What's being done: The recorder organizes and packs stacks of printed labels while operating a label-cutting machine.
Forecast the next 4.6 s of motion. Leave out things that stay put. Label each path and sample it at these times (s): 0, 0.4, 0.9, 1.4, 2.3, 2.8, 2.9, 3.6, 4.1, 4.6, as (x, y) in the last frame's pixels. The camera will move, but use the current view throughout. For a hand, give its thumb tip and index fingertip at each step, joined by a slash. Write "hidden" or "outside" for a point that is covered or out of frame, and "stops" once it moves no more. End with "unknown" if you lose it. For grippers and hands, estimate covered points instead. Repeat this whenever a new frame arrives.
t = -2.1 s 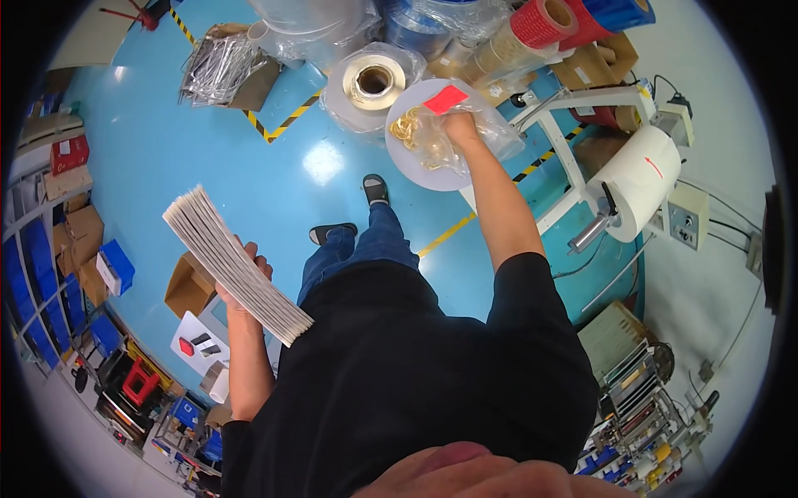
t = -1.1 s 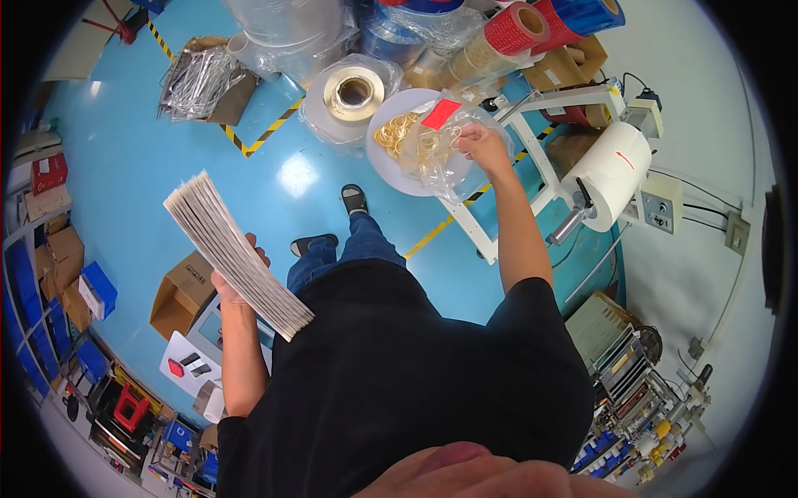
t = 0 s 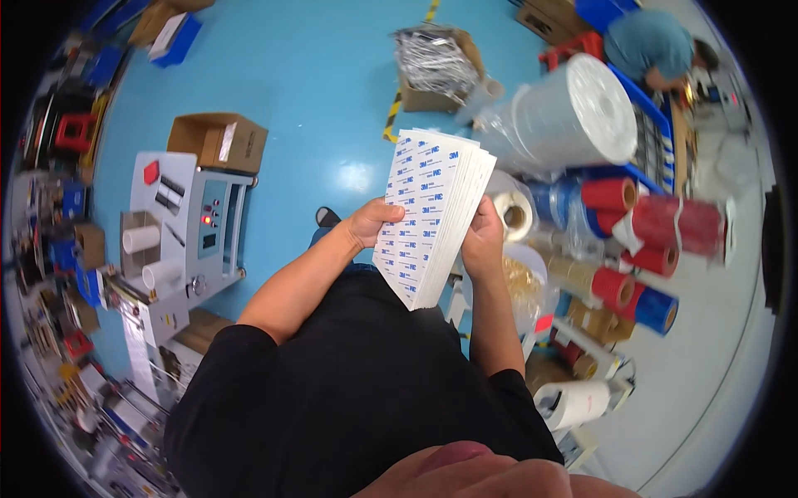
stack of white 3M label sheets: (433, 218) (298, 131) (178, 130) (159, 99) (234, 134) (242, 135) (232, 134) hidden hidden hidden
left hand: (402, 211)/(436, 200) (244, 143)/(275, 120) (162, 142)/(179, 122) (154, 102)/(158, 110) (254, 175)/(247, 189) (250, 182)/(249, 196) (250, 179)/(245, 191) (261, 239)/(270, 240) (236, 332)/(244, 335) (268, 377)/(273, 385)
right hand: (451, 210)/(456, 195) (308, 137)/(312, 133) (131, 102)/(141, 108) (160, 94)/(165, 91) (229, 142)/(231, 146) (236, 143)/(229, 144) (226, 139)/(217, 141) (188, 147)/(189, 146) (157, 318)/(156, 321) (171, 342)/(170, 345)

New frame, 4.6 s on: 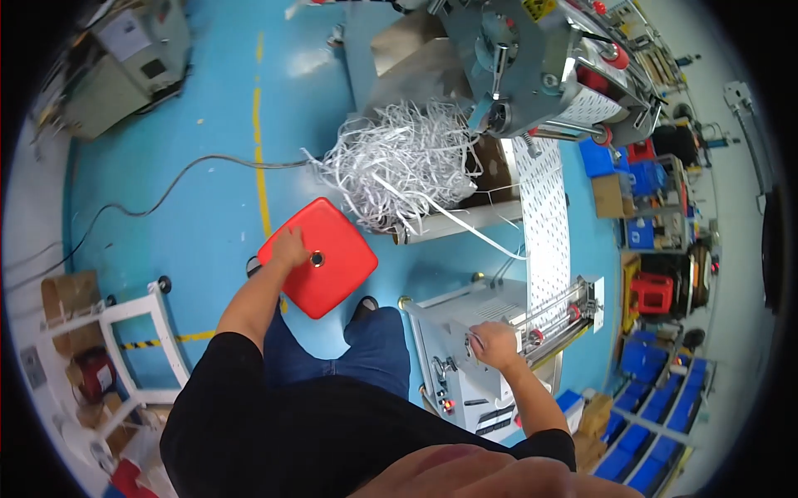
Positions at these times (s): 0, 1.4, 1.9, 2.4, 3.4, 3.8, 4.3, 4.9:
red plastic stool: (318, 256) (404, 337) stops
left hand: (310, 257)/(300, 238) outside outside (473, 219)/(481, 197) (440, 144)/(430, 148) (433, 140)/(428, 145) (431, 143)/(427, 148) (431, 138)/(421, 138)
right hand: (473, 338)/(475, 332) (473, 333)/(478, 329) (485, 328)/(489, 324) (449, 302)/(455, 294) (429, 284)/(432, 269) (434, 276)/(434, 269) (442, 282)/(445, 269) (525, 395)/(541, 395)

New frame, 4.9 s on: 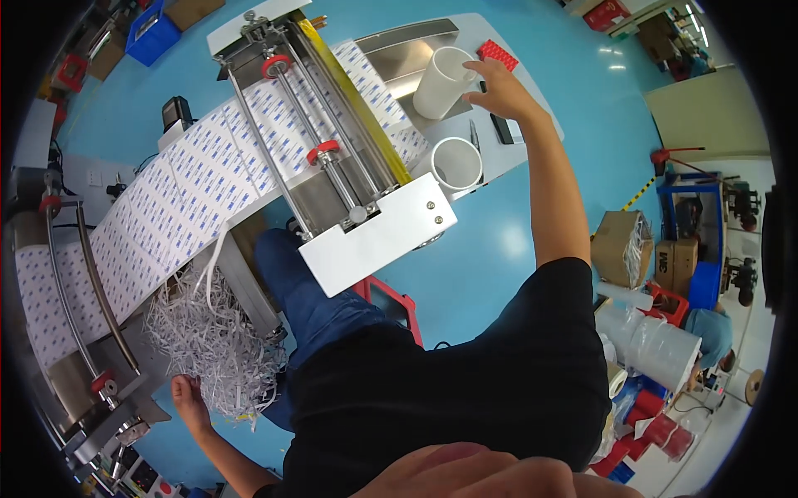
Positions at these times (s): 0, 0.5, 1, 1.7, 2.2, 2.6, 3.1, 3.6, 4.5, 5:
white plastic tube core: (445, 82) (444, 85) (447, 90) (448, 87) (448, 87) (448, 87) hidden hidden (449, 93) (438, 97)
single white 3M label sheet: hidden hidden hidden (377, 85) (383, 88) (437, 93) (474, 50) (454, 57) hidden hidden
tangle of white paper trim strips: (217, 342) (216, 345) (217, 343) (215, 343) (215, 345) (217, 339) (217, 336) (218, 338) (216, 332) (228, 329)
left hand: (181, 377)/(187, 385) (182, 411)/(190, 416) (180, 415)/(186, 415) (181, 419)/(190, 424) (181, 428)/(190, 431) (183, 424)/(191, 427) (184, 425)/(192, 426) (189, 450)/(194, 449) (188, 452)/(191, 445) (198, 462)/(196, 456)
right hand: (467, 93)/(466, 61) (461, 96)/(465, 84) (464, 100)/(469, 92) (456, 107)/(451, 110) (425, 122)/(423, 125) (470, 104)/(469, 106) (500, 87)/(494, 62) (503, 107)/(491, 65) (445, 92)/(451, 83) (312, 204)/(293, 182)

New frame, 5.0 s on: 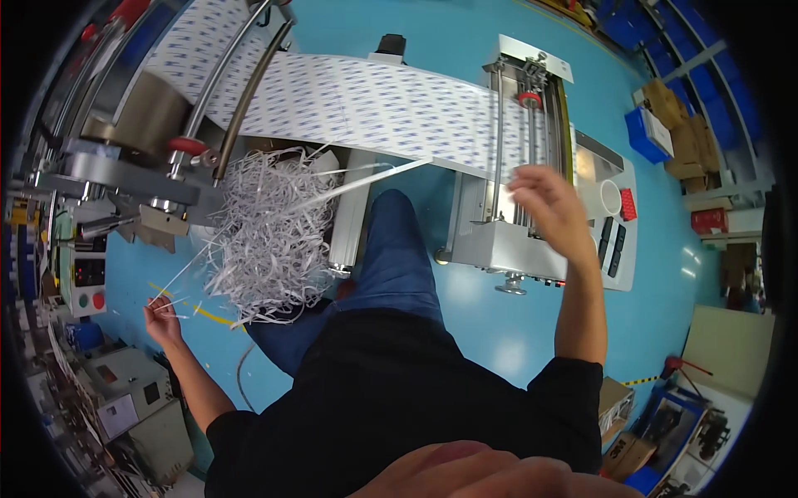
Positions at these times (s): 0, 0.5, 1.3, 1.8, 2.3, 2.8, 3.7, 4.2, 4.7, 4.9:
tangle of white paper trim strips: (269, 234) (273, 235) (244, 239) (263, 232) (271, 233) (284, 215) (268, 221) (255, 235) (242, 245) (242, 248)
left hand: (145, 307)/(149, 302) (132, 305)/(141, 302) (293, 174)/(297, 179) (247, 205)/(250, 212) (218, 228)/(225, 233) (231, 236)/(237, 242) (208, 282)/(212, 282) (222, 261)/(229, 261) (220, 258)/(228, 256) (214, 268)/(219, 265)
right hand: (521, 196)/(516, 175) (308, 225)/(281, 189) (293, 239)/(292, 232) (337, 254)/(310, 224) (291, 313)/(275, 307) (317, 226)/(314, 215) (365, 223)/(363, 213) (464, 174)/(464, 170) (466, 172)/(472, 161) (467, 170)/(474, 160)

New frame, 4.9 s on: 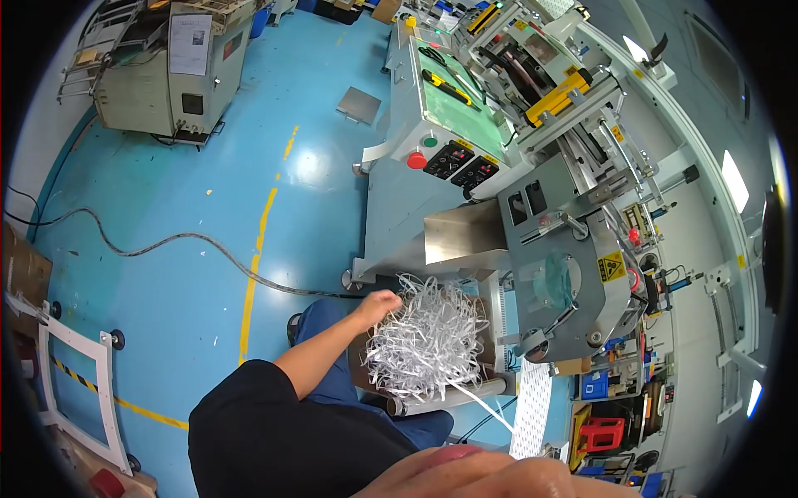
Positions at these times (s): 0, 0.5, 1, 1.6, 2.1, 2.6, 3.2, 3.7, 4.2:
left hand: (399, 300)/(400, 304) (363, 282)/(363, 289) (377, 279)/(375, 284) (343, 269)/(344, 273) (340, 245)/(337, 245) (496, 370)/(474, 373) (492, 379)/(484, 373) (469, 352)/(464, 350) (458, 354)/(454, 351)
right hand: (504, 469)/(505, 468) (505, 467)/(505, 468) (504, 472)/(503, 474) (507, 421)/(511, 415) (473, 384)/(473, 383) (475, 384)/(476, 380) (486, 430)/(508, 420) (511, 473)/(514, 471) (505, 473)/(517, 469)

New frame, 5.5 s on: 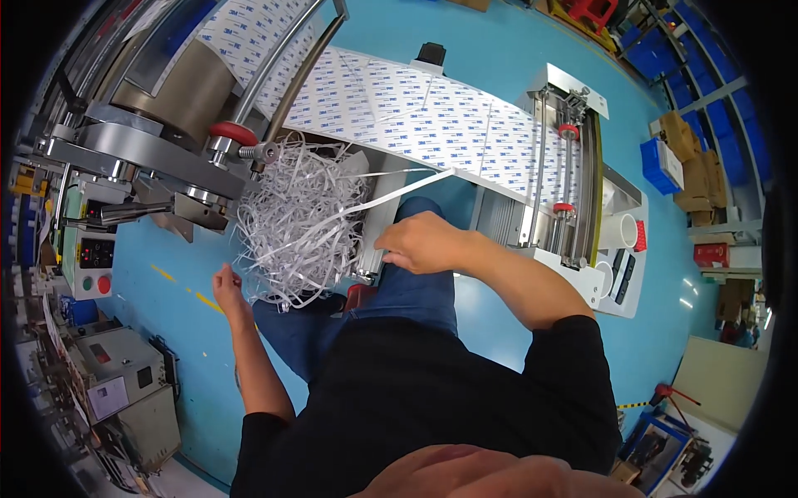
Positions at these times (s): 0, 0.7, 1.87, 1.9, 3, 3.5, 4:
tangle of white paper trim strips: (302, 222) (301, 221) (305, 218) (305, 218) (306, 222) (289, 232) (281, 241)
left hand: (224, 264)/(229, 273) (223, 266)/(221, 265) (237, 243)/(238, 240) (255, 231)/(255, 226) (296, 201)/(290, 207) (290, 224)/(287, 226) (289, 215)/(291, 218)
right hand: (391, 262)/(380, 250) (416, 272)/(402, 248) (415, 271)/(410, 250) (416, 271)/(410, 250) (416, 271)/(406, 248) (424, 263)/(409, 234) (434, 227)/(435, 214)

